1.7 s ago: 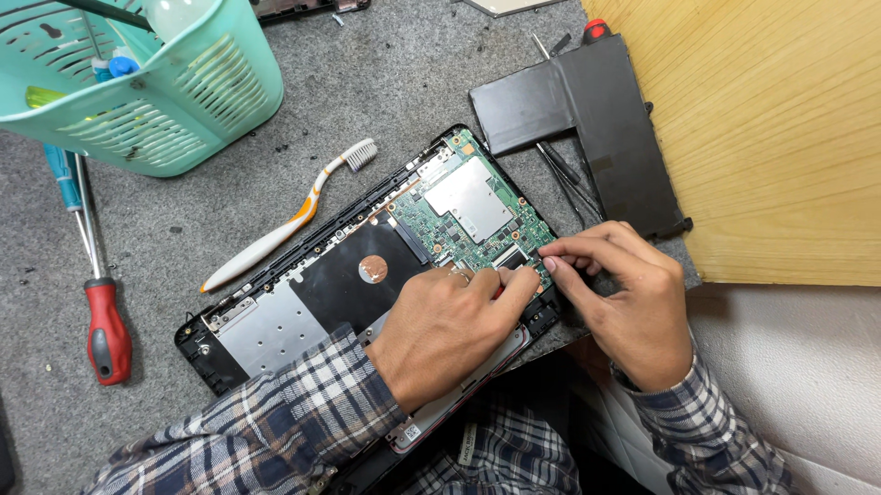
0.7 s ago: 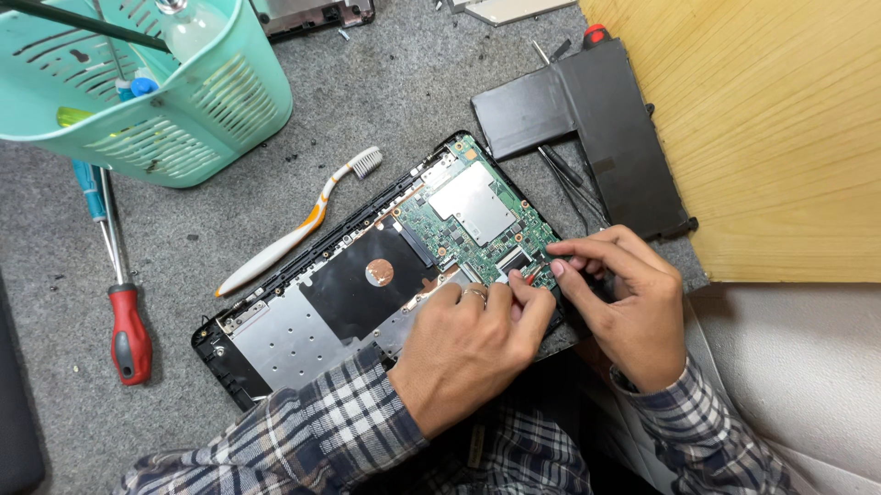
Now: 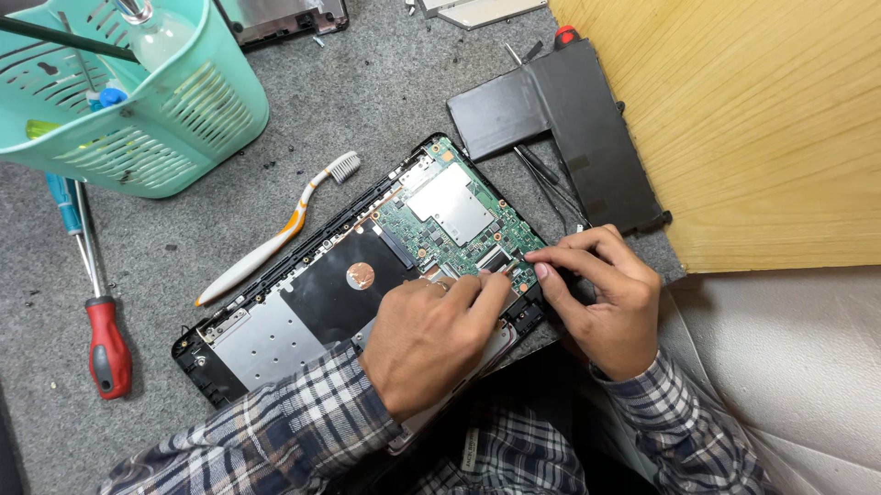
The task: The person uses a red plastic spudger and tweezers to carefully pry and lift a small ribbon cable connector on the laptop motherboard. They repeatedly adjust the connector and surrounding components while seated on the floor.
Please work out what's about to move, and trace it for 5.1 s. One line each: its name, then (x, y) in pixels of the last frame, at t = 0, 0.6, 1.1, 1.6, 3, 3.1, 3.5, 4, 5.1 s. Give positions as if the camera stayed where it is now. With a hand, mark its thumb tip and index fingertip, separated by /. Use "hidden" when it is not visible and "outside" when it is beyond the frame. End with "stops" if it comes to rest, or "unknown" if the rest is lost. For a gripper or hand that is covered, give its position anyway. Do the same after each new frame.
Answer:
left hand: (481, 293)/(485, 305) (494, 288)/(484, 302) (495, 289)/(485, 300) (488, 291)/(486, 300) (480, 286)/(482, 305) (480, 286)/(482, 305) (477, 288)/(481, 306) (478, 292)/(485, 299) (491, 274)/(471, 274)
right hand: (540, 258)/(531, 252) (538, 262)/(534, 253) (533, 256)/(531, 254) (527, 258)/(528, 252) (525, 260)/(526, 257) (527, 258)/(528, 257) (522, 255)/(523, 255) (523, 253)/(525, 255) (527, 266)/(523, 255)

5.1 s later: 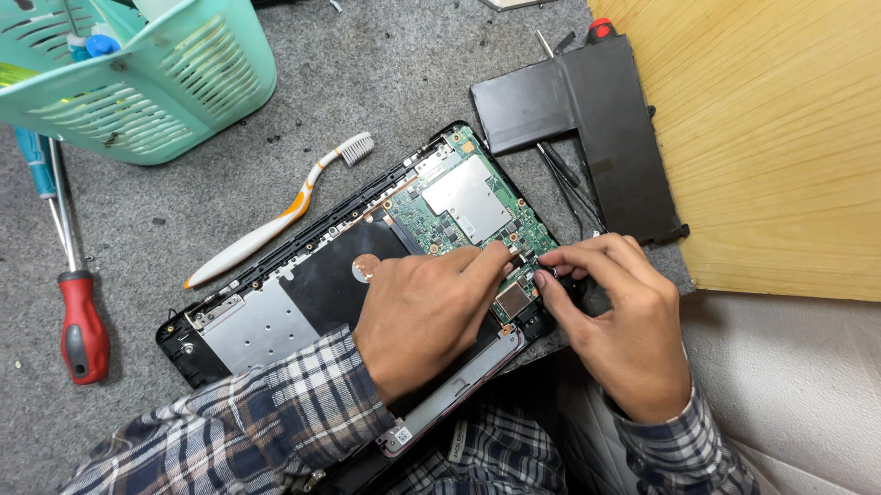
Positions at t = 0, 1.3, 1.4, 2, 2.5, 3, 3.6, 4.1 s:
thin black connector cable: (533, 264) (553, 254) (548, 256) (539, 257) stops
left hand: (506, 277)/(484, 274) (499, 265)/(493, 266) (497, 265)/(491, 266) (499, 267)/(483, 276) (506, 275)/(483, 284) (498, 293)/(500, 279) stops
right hand: (544, 271)/(542, 259) (562, 255)/(562, 253) (556, 260)/(555, 254) (551, 257)/(546, 258) (545, 253)/(553, 263) (546, 256)/(558, 267) (553, 256)/(565, 274) (550, 256)/(557, 261)

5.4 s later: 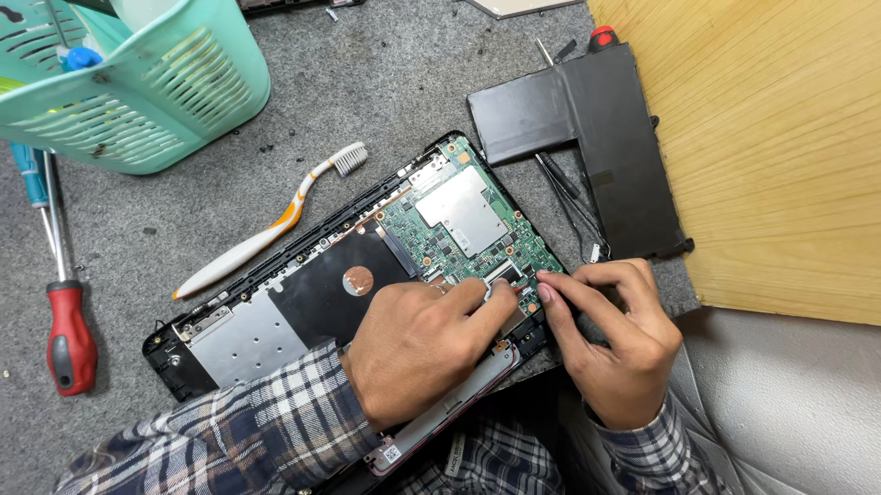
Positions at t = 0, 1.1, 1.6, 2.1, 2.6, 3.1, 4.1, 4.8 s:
small red precision tool: (515, 290) (481, 306) (509, 277) (518, 292) (513, 283) stops
left hand: (494, 310)/(499, 300) (491, 307)/(499, 296) (486, 308)/(491, 290) (495, 312)/(498, 303) (512, 306)/(498, 291) (510, 304)/(496, 295) (511, 309)/(488, 305) (500, 299)/(479, 308)
right hand: (549, 282)/(544, 272) (548, 278)/(545, 271) (541, 293)/(546, 277) (543, 278)/(553, 288) (539, 296)/(557, 290) (542, 296)/(556, 302) (550, 264)/(541, 266) (530, 303)/(522, 283)

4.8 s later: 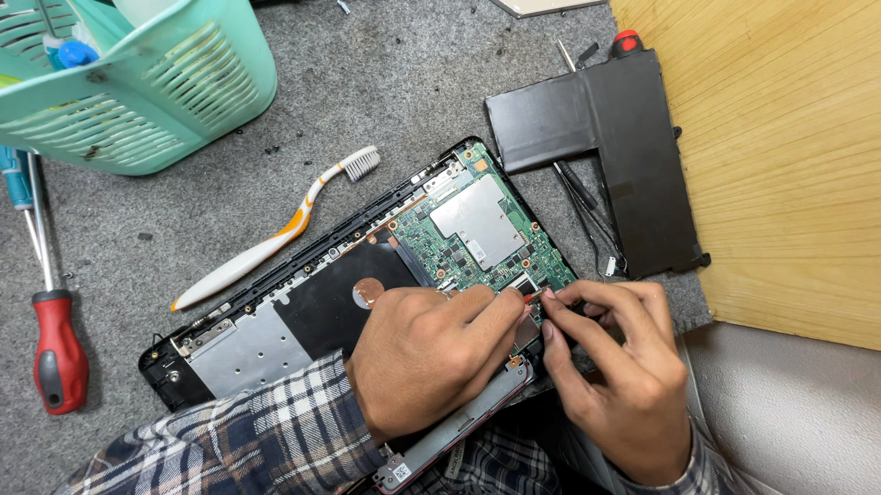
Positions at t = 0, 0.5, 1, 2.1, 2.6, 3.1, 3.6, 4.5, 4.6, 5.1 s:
small red precision tool: (529, 297) (528, 297) (529, 299) (532, 300) (492, 312) (496, 316) (497, 315) (496, 315) (497, 314) (504, 311)
left hand: (518, 316)/(496, 325) (515, 317)/(496, 322) (513, 327)/(500, 322) (502, 321)/(511, 310) (503, 322)/(511, 303) (501, 319)/(515, 307) (506, 324)/(507, 321) (496, 315)/(508, 304) (496, 315)/(509, 304) (512, 325)/(498, 323)
right hand: (548, 320)/(542, 300) (551, 333)/(543, 302) (554, 330)/(546, 305) (550, 337)/(546, 303) (574, 332)/(566, 304) (563, 283)/(553, 269) (561, 287)/(550, 272) stops

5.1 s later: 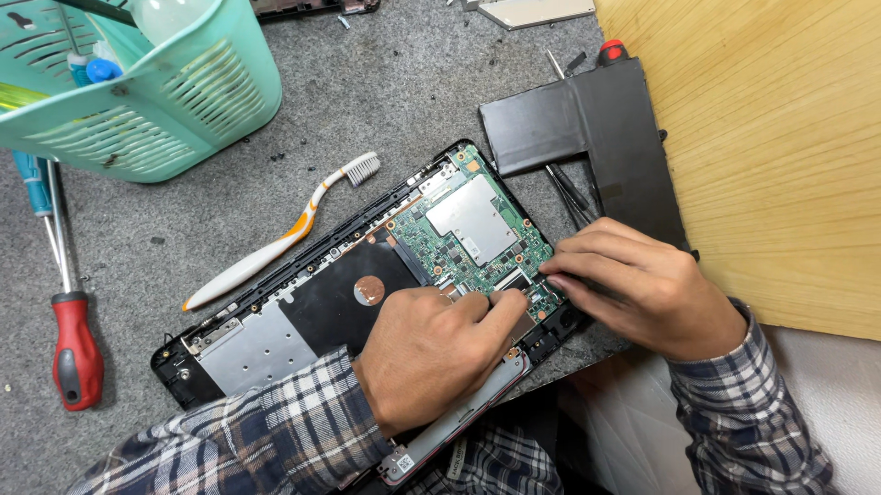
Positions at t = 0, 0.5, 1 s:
small red precision tool: (503, 308) (511, 303) (521, 298)

